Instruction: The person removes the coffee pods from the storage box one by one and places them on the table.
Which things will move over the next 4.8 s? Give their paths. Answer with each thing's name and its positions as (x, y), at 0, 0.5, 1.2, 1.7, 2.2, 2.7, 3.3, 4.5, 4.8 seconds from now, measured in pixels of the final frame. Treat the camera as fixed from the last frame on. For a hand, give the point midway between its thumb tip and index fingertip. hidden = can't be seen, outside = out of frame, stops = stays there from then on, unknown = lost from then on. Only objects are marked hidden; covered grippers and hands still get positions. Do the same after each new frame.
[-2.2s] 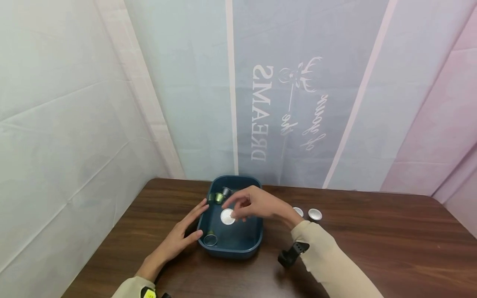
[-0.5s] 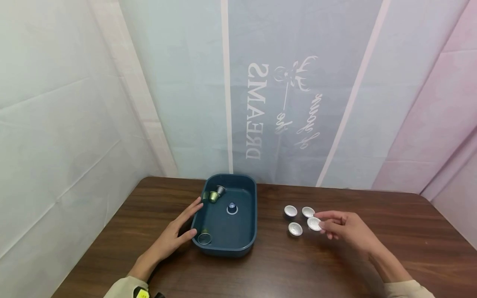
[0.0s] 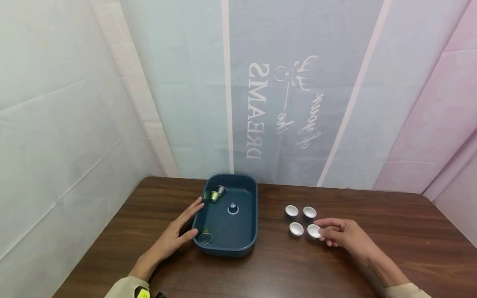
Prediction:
right hand: (323, 230) (322, 232) (325, 227) (314, 221) (275, 213) (240, 216) (217, 224) (212, 235) (212, 235)

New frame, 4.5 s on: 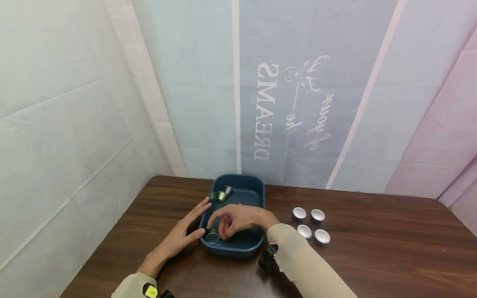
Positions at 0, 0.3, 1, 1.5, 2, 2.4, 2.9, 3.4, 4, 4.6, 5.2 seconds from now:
olive green coffee pod: (212, 237) (212, 237) (212, 238) (214, 237) (218, 225) (238, 214) (269, 203) (303, 208) (333, 208) (335, 217) (334, 218)
right hand: (219, 235) (219, 235) (216, 239) (216, 239) (220, 229) (240, 215) (275, 204) (309, 207) (340, 210) (343, 218) (341, 219)

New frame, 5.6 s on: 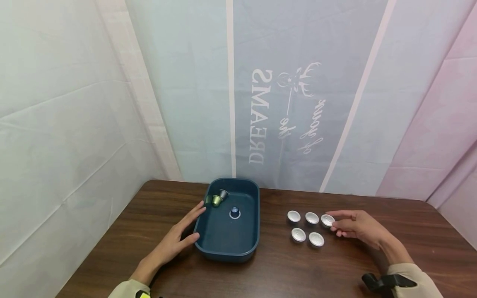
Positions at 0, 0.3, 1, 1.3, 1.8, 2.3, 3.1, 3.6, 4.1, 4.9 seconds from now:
blue coffee pod: (235, 213) (235, 213) (235, 213) (235, 213) (235, 213) (235, 213) (235, 213) (235, 213) (230, 216) (224, 223)
right hand: (336, 222) (337, 221) (345, 207) (327, 203) (281, 202) (253, 203) (233, 210) (236, 210) (233, 216) (226, 227)

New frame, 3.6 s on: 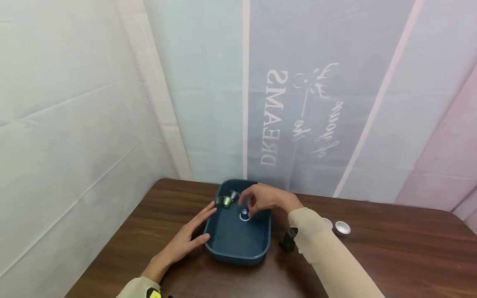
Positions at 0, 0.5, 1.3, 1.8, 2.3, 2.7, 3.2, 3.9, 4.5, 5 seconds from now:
blue coffee pod: (244, 214) (241, 218) (235, 225) (231, 218) (242, 211) (258, 209) (277, 204) (315, 205) (342, 219) (360, 235)
right hand: (247, 212) (243, 218) (237, 229) (233, 221) (245, 214) (262, 213) (278, 203) (322, 211) (347, 224) (365, 238)

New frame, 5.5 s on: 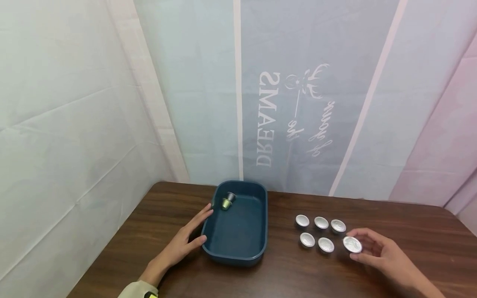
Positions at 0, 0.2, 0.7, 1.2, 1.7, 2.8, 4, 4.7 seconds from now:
right hand: (357, 248) (356, 249) (352, 254) (350, 254) (350, 254) (357, 251) (304, 215) (257, 197)

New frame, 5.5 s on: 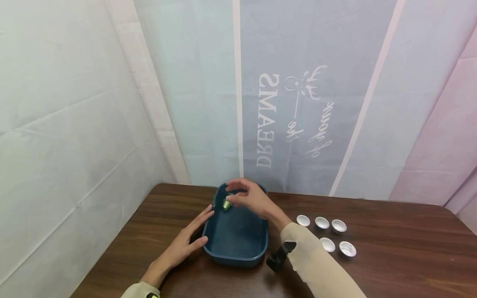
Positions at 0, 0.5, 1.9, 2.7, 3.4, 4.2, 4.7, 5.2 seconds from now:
light green coffee pod: (227, 205) (227, 205) (225, 217) (225, 218) (230, 202) (274, 204) (312, 210) (353, 214)
right hand: (230, 192) (229, 199) (228, 219) (226, 221) (228, 206) (275, 207) (315, 212) (355, 214)

